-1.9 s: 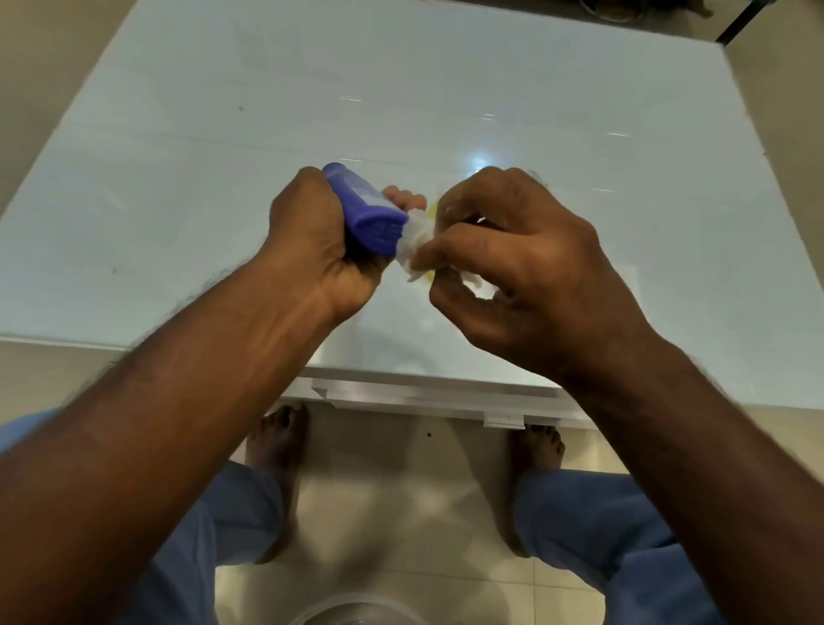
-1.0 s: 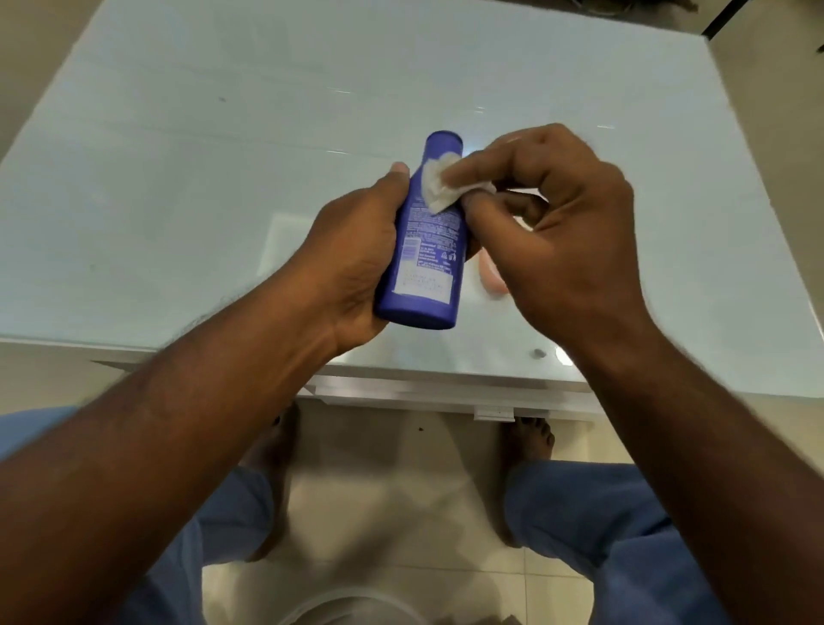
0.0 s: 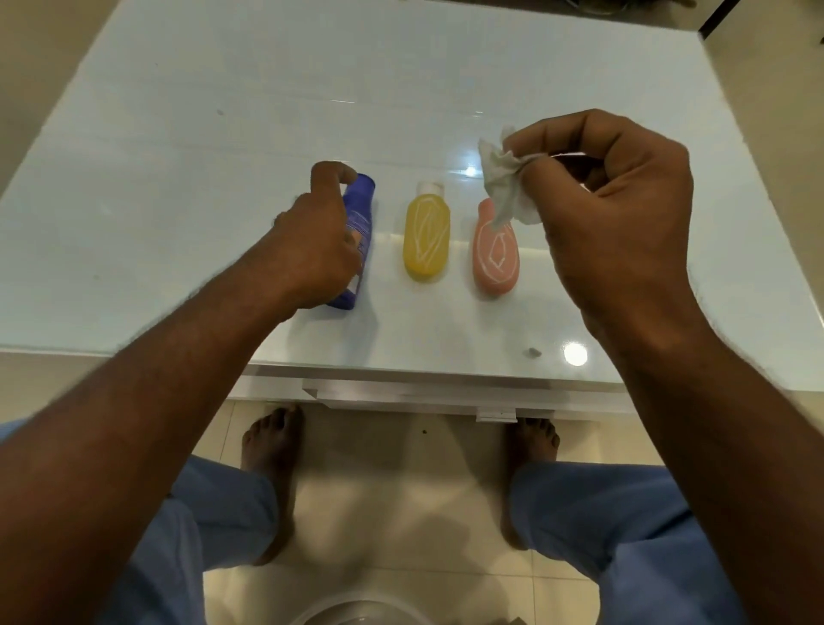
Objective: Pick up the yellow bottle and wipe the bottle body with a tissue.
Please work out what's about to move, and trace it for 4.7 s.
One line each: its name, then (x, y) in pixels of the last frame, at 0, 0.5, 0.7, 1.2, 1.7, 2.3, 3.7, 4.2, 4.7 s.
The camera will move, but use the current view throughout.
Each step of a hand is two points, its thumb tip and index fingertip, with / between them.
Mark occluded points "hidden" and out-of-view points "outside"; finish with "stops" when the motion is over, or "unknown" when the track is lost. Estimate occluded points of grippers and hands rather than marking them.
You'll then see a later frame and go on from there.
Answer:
blue lotion bottle: (357, 240) (356, 241) (353, 237) (342, 198) stops
yellow bottle with white cap: (426, 233) (426, 233) (426, 233) (426, 233) (427, 264) (430, 302) (456, 246) (452, 230) (467, 200)
crumpled white tissue: (507, 180) (503, 180) (499, 186) (500, 198) (497, 201) (493, 206) (503, 228) (508, 247) (517, 237)
left hand: (357, 246)/(344, 170) (373, 291)/(353, 201) (381, 290)/(349, 200) (454, 294)/(462, 216) (452, 316)/(455, 270) (450, 351)/(441, 202) (511, 295)/(440, 187) (503, 285)/(434, 152) (448, 155)/(451, 184)
right hand: (537, 155)/(517, 140) (533, 154)/(515, 135) (526, 162)/(506, 143) (527, 168)/(506, 159) (525, 164)/(504, 157) (518, 170)/(498, 161) (536, 210)/(496, 204) (485, 169)/(481, 237) (495, 170)/(480, 223)

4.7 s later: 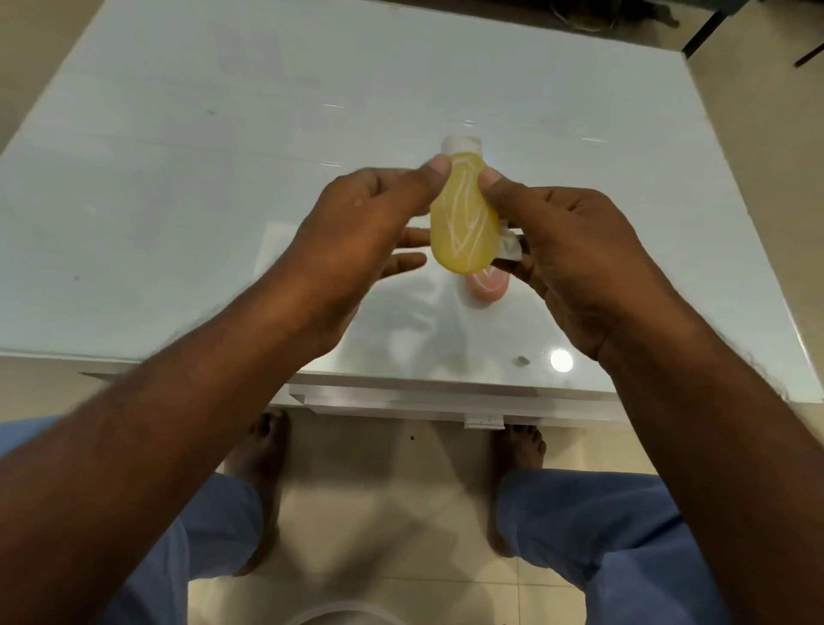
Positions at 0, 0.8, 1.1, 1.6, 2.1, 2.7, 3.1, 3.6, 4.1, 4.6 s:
yellow bottle with white cap: (463, 209) (456, 229) (454, 228) (436, 223) (420, 227) (419, 226) (419, 227) (419, 225) (428, 234) (428, 233)
crumpled white tissue: (509, 245) (494, 202) (490, 197) (507, 184) (500, 188) (501, 172) (507, 182) (507, 185) (487, 187) (478, 182)
left hand: (442, 162)/(444, 191) (434, 212)/(447, 217) (438, 211)/(440, 213) (426, 193)/(435, 218) (400, 202)/(434, 227) (397, 203)/(432, 228) (398, 205)/(431, 227) (393, 205)/(431, 228) (401, 222)/(426, 225) (406, 215)/(432, 212)
right hand: (488, 179)/(473, 230) (492, 189)/(492, 185) (489, 184)/(489, 180) (540, 140)/(528, 138) (523, 166)/(511, 154) (512, 170)/(499, 153) (510, 196)/(499, 169) (521, 182)/(493, 176) (485, 200)/(488, 142) (470, 190)/(475, 168)

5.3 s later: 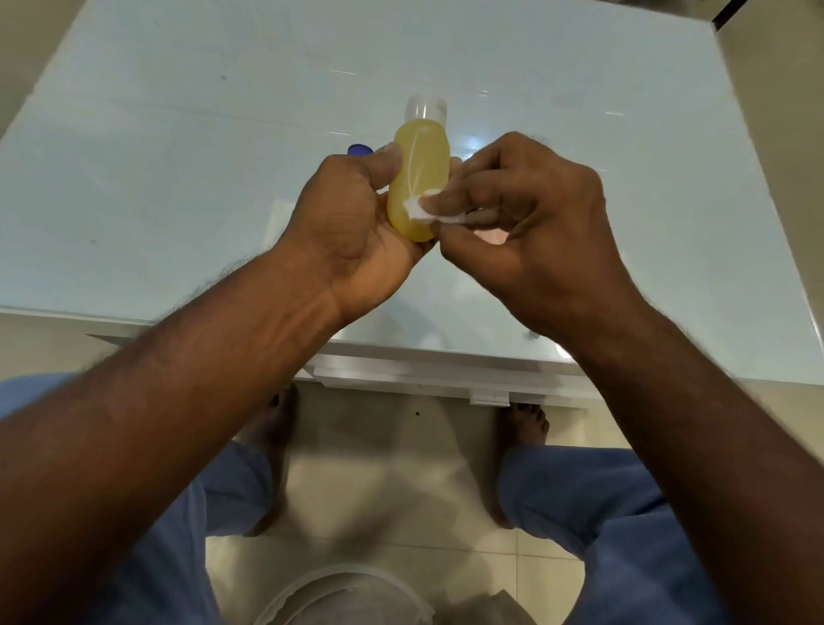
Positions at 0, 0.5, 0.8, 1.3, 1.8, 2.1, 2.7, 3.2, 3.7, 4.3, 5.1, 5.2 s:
yellow bottle with white cap: (420, 170) (439, 181) (446, 189) (420, 167) (447, 187) (445, 189) (437, 189) (431, 191) (432, 158) (442, 168) (441, 195) (441, 192)
crumpled white tissue: (426, 209) (521, 112) (494, 149) (419, 264) (503, 130) (492, 142) (457, 214) (443, 236) (462, 206) (487, 162) (491, 152) (491, 153)
left hand: (401, 161)/(427, 161) (413, 166)/(464, 171) (435, 163)/(412, 161) (392, 153)/(434, 153) (429, 159)/(417, 155) (420, 163)/(420, 152) (414, 175)/(421, 158) (411, 179)/(402, 164) (405, 173)/(419, 164) (416, 155)/(432, 159) (423, 150)/(465, 176) (427, 147)/(462, 169)
right hand: (445, 220)/(438, 200) (528, 111)/(530, 112) (496, 154)/(505, 140) (417, 267)/(426, 267) (508, 144)/(508, 136) (498, 157)/(506, 152) (464, 218)/(482, 226) (449, 241)/(464, 253) (463, 219)/(488, 215) (487, 165)/(491, 167) (495, 150)/(495, 139) (496, 150)/(497, 139)

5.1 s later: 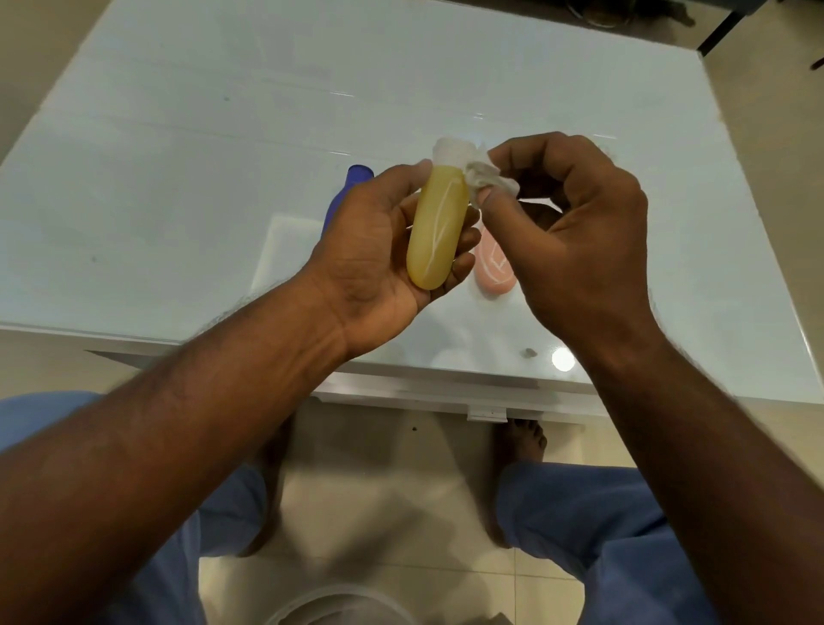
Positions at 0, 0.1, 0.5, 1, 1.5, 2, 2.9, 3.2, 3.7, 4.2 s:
yellow bottle with white cap: (439, 218) (439, 215) (431, 194) (448, 226) (421, 208) (420, 200) (449, 208) (448, 208) (435, 188) (429, 205)
crumpled white tissue: (488, 178) (488, 179) (400, 252) (498, 170) (419, 303) (466, 196) (511, 169) (497, 172) (427, 230) (490, 173)
left hand: (422, 175)/(462, 199) (426, 172)/(460, 192) (418, 164)/(461, 192) (427, 185)/(478, 205) (392, 169)/(454, 189) (393, 170)/(449, 177) (435, 161)/(472, 186) (436, 161)/(453, 183) (427, 157)/(453, 176) (401, 164)/(446, 180)
right hand: (491, 176)/(492, 166) (493, 177)/(494, 166) (417, 268)/(402, 257) (510, 175)/(506, 161) (428, 299)/(427, 309) (480, 207)/(477, 200) (507, 176)/(513, 169) (490, 172)/(509, 158) (438, 248)/(435, 232) (493, 176)/(504, 163)

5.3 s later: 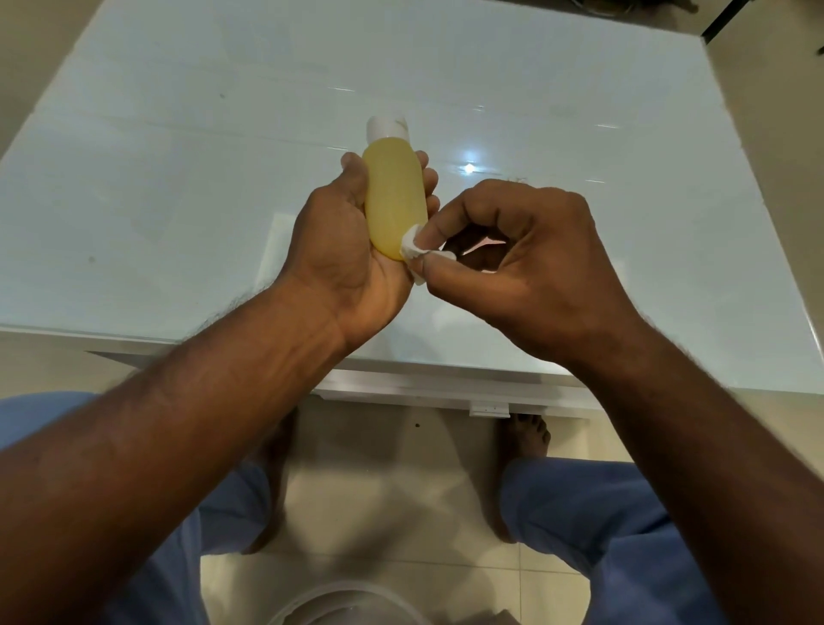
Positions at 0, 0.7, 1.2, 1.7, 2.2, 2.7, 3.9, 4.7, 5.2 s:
yellow bottle with white cap: (394, 191) (458, 240) (409, 186) (437, 201) (448, 209) (420, 207) (416, 217) (403, 215) (393, 205)
crumpled white tissue: (420, 250) (473, 164) (441, 219) (488, 181) (477, 171) (481, 157) (463, 176) (447, 190) (389, 288)
left hand: (349, 160)/(421, 166) (438, 197)/(472, 200) (365, 164)/(423, 174) (449, 165)/(410, 172) (403, 179)/(447, 193) (412, 166)/(451, 183) (401, 175)/(442, 188) (389, 179)/(428, 184) (374, 169)/(432, 169)
right hand: (427, 260)/(426, 246) (488, 162)/(491, 152) (453, 221)/(455, 216) (502, 175)/(492, 179) (498, 166)/(495, 165) (495, 156)/(497, 150) (476, 181)/(478, 167) (463, 202)/(461, 182) (400, 290)/(392, 278)

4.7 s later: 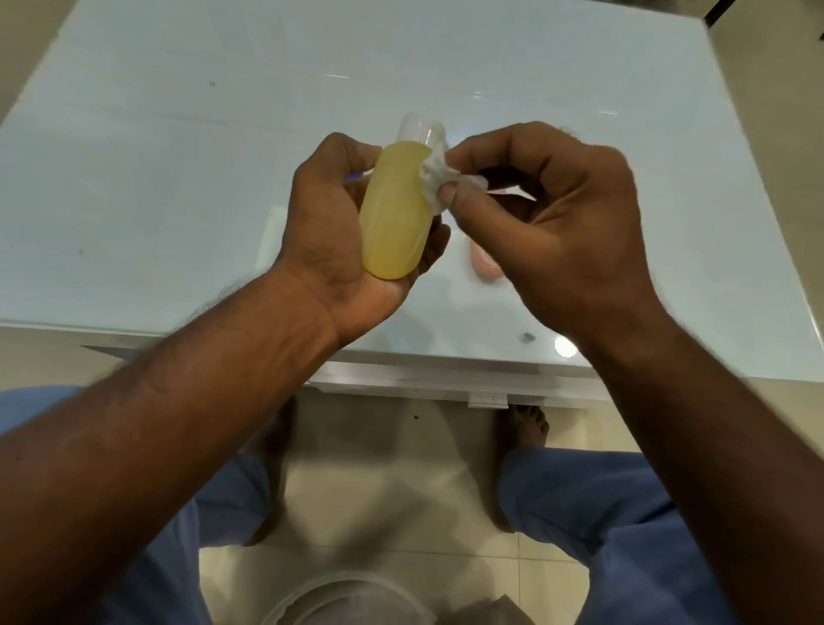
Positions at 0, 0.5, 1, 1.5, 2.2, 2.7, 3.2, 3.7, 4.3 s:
yellow bottle with white cap: (398, 202) (387, 192) (411, 204) (400, 190) (388, 198) (405, 187) (402, 208) (378, 202) (359, 193)
crumpled white tissue: (442, 175) (384, 277) (437, 166) (381, 257) (414, 217) (491, 130) (444, 179) (419, 204) (401, 231)
left hand: (383, 165)/(424, 171) (367, 155)/(426, 155) (407, 154)/(433, 164) (395, 159)/(414, 177) (363, 168)/(418, 164) (377, 160)/(426, 159) (387, 128)/(438, 152) (344, 134)/(407, 145) (317, 124)/(381, 137)
right hand: (458, 187)/(456, 167) (395, 278)/(386, 266) (448, 173)/(450, 155) (404, 266)/(388, 251) (424, 224)/(422, 210) (504, 150)/(493, 131) (451, 195)/(450, 180) (424, 220)/(422, 205) (410, 243)/(411, 230)

